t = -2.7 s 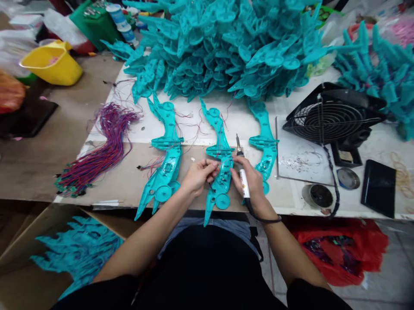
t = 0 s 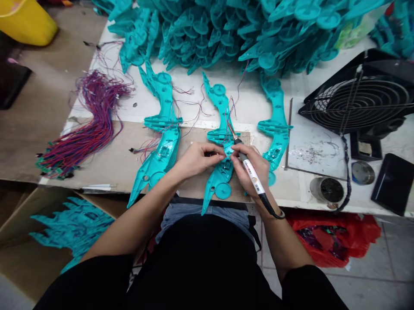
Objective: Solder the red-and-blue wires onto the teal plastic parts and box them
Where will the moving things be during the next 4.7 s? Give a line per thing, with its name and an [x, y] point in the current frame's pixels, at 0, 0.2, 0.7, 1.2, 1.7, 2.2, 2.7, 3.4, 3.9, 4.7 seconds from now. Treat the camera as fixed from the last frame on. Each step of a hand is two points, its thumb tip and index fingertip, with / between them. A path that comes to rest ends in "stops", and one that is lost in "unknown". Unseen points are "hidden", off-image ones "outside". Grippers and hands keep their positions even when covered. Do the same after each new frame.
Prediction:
white-handled soldering iron: [251, 172] [247, 175] [279, 226] [265, 226] [264, 226] [269, 208] [241, 178] [275, 211] [271, 214] [267, 218]
left hand: [226, 157]/[226, 158] [224, 160]/[225, 162] [219, 167]/[220, 168] [219, 166]/[218, 168] [220, 166]/[218, 168] [219, 166]/[219, 168] [219, 165]/[222, 164] [225, 158]/[224, 159] stops
right hand: [232, 156]/[229, 147] [229, 157]/[224, 148] [249, 195]/[243, 192] [240, 197]/[235, 194] [240, 198]/[235, 194] [245, 185]/[244, 172] [225, 162]/[223, 149] [252, 183]/[249, 174] [248, 186]/[243, 180] [247, 189]/[242, 182]

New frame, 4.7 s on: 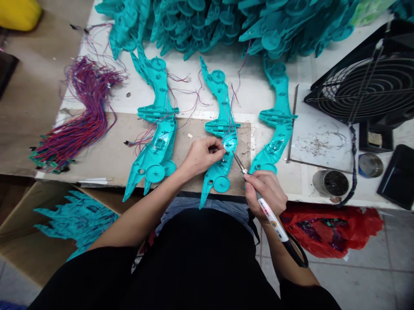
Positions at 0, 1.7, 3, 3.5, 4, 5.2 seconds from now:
white-handled soldering iron: [268, 212] [272, 162] hidden hidden [278, 147] [276, 160]
teal plastic part: [224, 130] [212, 118] [166, 108] stops
teal plastic part: [280, 120] [271, 123] [277, 117] stops
red-and-blue wire: [88, 30] [88, 30] outside outside outside hidden
red-and-blue wire: [230, 112] [223, 98] [191, 84] stops
left hand: [223, 151]/[223, 152] [214, 154]/[211, 129] [68, 4]/outside outside unknown
right hand: [248, 182]/[242, 175] [256, 144]/[266, 130] unknown

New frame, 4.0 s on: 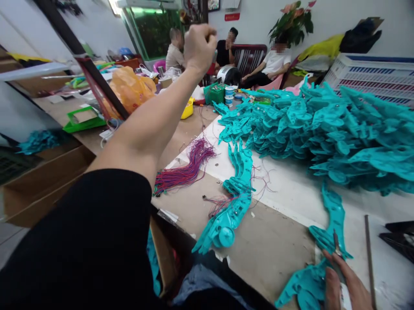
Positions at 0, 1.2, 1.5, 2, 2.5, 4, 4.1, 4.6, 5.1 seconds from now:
white-handled soldering iron: [343, 288] [345, 309] outside hidden hidden outside outside outside outside
red-and-blue wire: [201, 108] [225, 68] [242, 41] hidden [360, 297] [314, 258] [311, 258] [309, 234] [326, 252]
right hand: [326, 271]/[328, 252] [332, 276]/[333, 256] [359, 287]/[360, 267] outside outside [331, 288]/[347, 279] [326, 285]/[341, 278] outside outside

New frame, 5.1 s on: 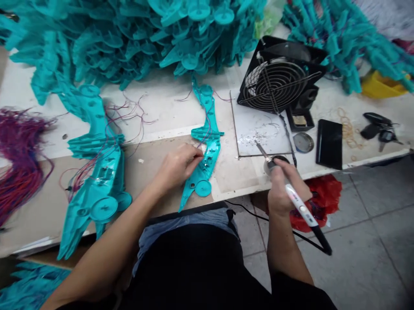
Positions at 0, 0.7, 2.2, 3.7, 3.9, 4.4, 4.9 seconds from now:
white-handled soldering iron: [294, 198] [318, 187] [251, 207] [258, 213] [257, 215] [248, 218] [250, 216]
left hand: [201, 156]/[203, 159] [206, 160]/[208, 161] [209, 158]/[207, 159] [202, 167]/[203, 170] stops
right hand: [275, 167]/[273, 158] [298, 159]/[294, 156] [232, 185]/[226, 177] [231, 187]/[226, 185] [230, 190]/[224, 188] [226, 194]/[219, 191] [228, 193]/[221, 190]

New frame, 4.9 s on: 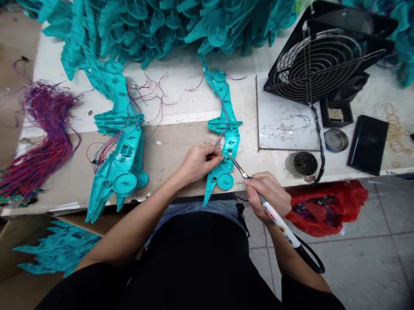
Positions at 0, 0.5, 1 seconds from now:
white-handled soldering iron: [272, 213] [275, 197] [250, 185]
left hand: [220, 157]/[220, 160] [221, 158]/[220, 161] [224, 152]/[214, 128]
right hand: [248, 186]/[241, 182] [261, 179]/[257, 162] [235, 163]/[242, 149]

